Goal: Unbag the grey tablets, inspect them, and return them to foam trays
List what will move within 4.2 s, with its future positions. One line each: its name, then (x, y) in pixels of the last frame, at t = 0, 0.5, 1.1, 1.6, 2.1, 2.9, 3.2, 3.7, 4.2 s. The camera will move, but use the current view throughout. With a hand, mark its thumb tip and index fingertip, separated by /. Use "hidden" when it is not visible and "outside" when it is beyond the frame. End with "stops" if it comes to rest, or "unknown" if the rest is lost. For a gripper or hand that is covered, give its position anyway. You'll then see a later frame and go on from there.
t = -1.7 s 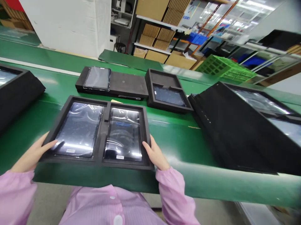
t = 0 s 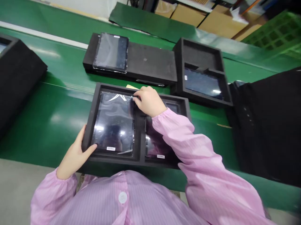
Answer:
black foam tray with two slots: (140, 128) (140, 125) (142, 124) (144, 123) (143, 124) (140, 125) (140, 124) (134, 141) (134, 141)
clear plastic film: (114, 123) (115, 123) (135, 134) (134, 135) (116, 128) (108, 118) (115, 120) stops
right hand: (136, 98)/(136, 98) (133, 98)/(132, 99) (156, 120)/(157, 121) (155, 122)/(157, 123) (142, 111)/(144, 112) (142, 88)/(140, 80) (176, 98)/(172, 93) (142, 120)/(142, 125) (128, 119)/(135, 114)

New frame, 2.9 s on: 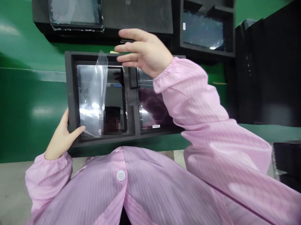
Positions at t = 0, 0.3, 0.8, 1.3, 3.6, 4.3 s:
black foam tray with two slots: (132, 100) (132, 98) (129, 119) stops
grey tablet: (102, 101) (102, 101) (102, 101) (103, 101) (91, 110) (92, 107)
clear plastic film: (93, 99) (102, 100) (102, 100) (102, 100) (91, 110) (92, 108)
yellow sticker sheet: (114, 52) (114, 52) (114, 52) (114, 52) (117, 57) (117, 58)
left hand: (84, 123)/(72, 104) (88, 124)/(64, 103) (107, 115)/(89, 97) (105, 114)/(84, 98) (71, 117)/(81, 116) (73, 117)/(83, 115)
right hand: (125, 47)/(120, 35) (171, 55)/(166, 50) (132, 93)/(133, 99) (114, 94)/(122, 87) (120, 59)/(120, 54) (120, 61)/(121, 58)

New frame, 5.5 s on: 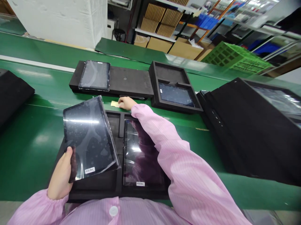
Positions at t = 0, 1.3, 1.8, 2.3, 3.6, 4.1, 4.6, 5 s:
yellow sticker sheet: (116, 104) (149, 98) (144, 102) (142, 102) (143, 102) (143, 103) (140, 99) (132, 105)
right hand: (117, 106)/(118, 104) (148, 104)/(147, 96) (145, 103)/(144, 100) (145, 105)/(144, 102) (144, 105)/(144, 103) (143, 105)/(144, 103) (137, 103)/(140, 102) (138, 106)/(138, 104)

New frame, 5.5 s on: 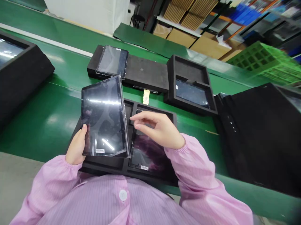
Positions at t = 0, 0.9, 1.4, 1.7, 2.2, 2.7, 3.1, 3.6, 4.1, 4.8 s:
grey tablet: (104, 119) (104, 118) (104, 118) (102, 117) (94, 109) (93, 108) (91, 108) (90, 108) (96, 113) (100, 115)
clear plastic film: (104, 119) (104, 118) (104, 118) (102, 117) (94, 109) (93, 108) (91, 108) (90, 108) (96, 113) (100, 115)
left hand: (87, 123)/(94, 126) (86, 125)/(89, 128) (86, 125)/(88, 128) (86, 124)/(88, 129) (81, 129)/(82, 133) (80, 127)/(82, 133) (79, 128)/(81, 134) (78, 131)/(79, 135) (82, 127)/(83, 133) (88, 126)/(91, 128)
right hand: (134, 126)/(130, 123) (129, 133)/(126, 137) (129, 133)/(125, 130) (128, 133)/(128, 135) (130, 136)/(131, 140) (129, 134)/(129, 139) (129, 133)/(129, 138) (128, 134)/(130, 138) (125, 142)/(128, 143) (120, 147)/(120, 140)

